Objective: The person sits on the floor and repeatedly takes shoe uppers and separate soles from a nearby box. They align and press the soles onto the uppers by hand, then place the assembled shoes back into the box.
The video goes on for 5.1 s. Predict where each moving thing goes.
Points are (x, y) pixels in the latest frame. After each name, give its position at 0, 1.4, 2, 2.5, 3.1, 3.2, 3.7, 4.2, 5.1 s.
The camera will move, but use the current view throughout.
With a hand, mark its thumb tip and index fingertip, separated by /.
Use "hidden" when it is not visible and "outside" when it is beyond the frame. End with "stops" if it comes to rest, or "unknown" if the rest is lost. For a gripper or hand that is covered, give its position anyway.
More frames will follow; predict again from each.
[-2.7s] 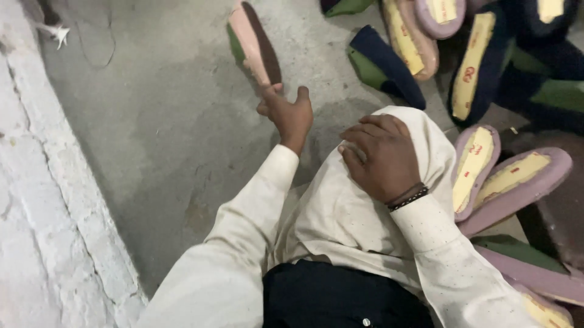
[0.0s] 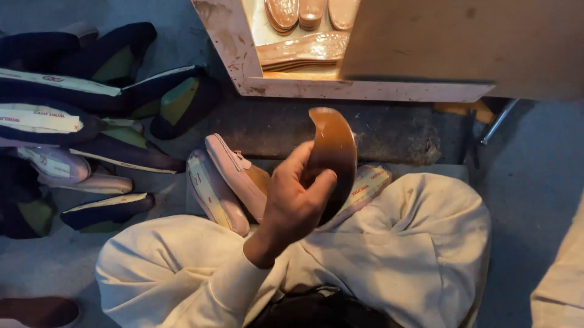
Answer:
brown rubber sole: (334, 164) (546, 323) outside outside outside outside (457, 319) outside (458, 312)
lilac loafer upper: (360, 191) outside (432, 305) outside outside outside (438, 296) (468, 308) (438, 288)
left hand: (331, 173)/(339, 149) outside/(388, 274) (457, 295)/(467, 246) outside/(496, 292) outside/(497, 306) (482, 327)/(495, 306) (422, 278)/(418, 255) outside/(433, 307) outside/(414, 295)

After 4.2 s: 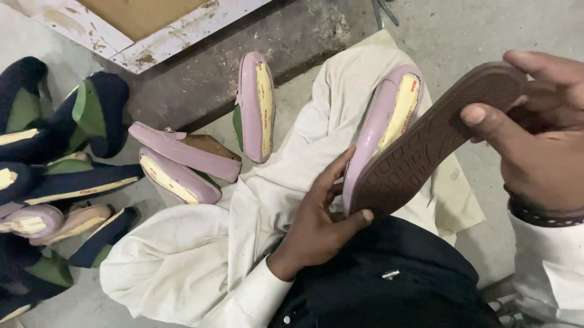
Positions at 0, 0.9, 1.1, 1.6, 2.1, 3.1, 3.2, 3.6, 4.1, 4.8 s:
brown rubber sole: (429, 141) (381, 143) (378, 145) (366, 175) (365, 174) (361, 156) (361, 157) (353, 156) (354, 154) (336, 182)
lilac loafer upper: (381, 132) (363, 135) (361, 136) (362, 129) (365, 116) (377, 145) (379, 148) (370, 141) (369, 141) (331, 157)
left hand: (371, 213)/(351, 149) (359, 209)/(342, 152) (357, 213)/(342, 153) (377, 151)/(362, 89) (362, 124)/(366, 86) (376, 174)/(363, 140) (383, 179)/(366, 143) (391, 177)/(349, 143) (385, 198)/(341, 133) (300, 192)/(286, 154)
right hand: (468, 105)/(515, 58) (403, 98)/(419, 67) (402, 98)/(411, 68) (375, 154)/(399, 134) (378, 135)/(400, 79) (369, 230)/(401, 155) (374, 220)/(404, 156) (388, 198)/(393, 165) (359, 163)/(380, 141) (397, 191)/(384, 157)

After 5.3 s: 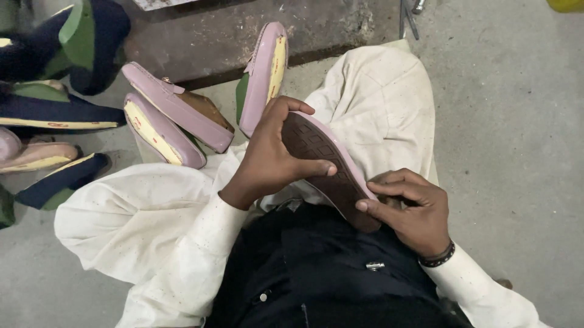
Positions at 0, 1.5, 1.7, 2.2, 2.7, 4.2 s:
brown rubber sole: (328, 171) (374, 192) (374, 173) (359, 158) (371, 180) outside
lilac loafer upper: (341, 158) hidden (358, 173) (339, 164) (346, 177) outside
left hand: (335, 167)/(311, 115) (347, 109)/(355, 145) (329, 65)/(346, 122) (370, 131)/(356, 73) (377, 140)/(382, 128) (57, 270)/(65, 276)
right hand: (360, 203)/(368, 184) (376, 94)/(381, 138) (388, 175)/(372, 113) (366, 219)/(366, 153) (387, 130)/(376, 104) (91, 271)/(69, 273)

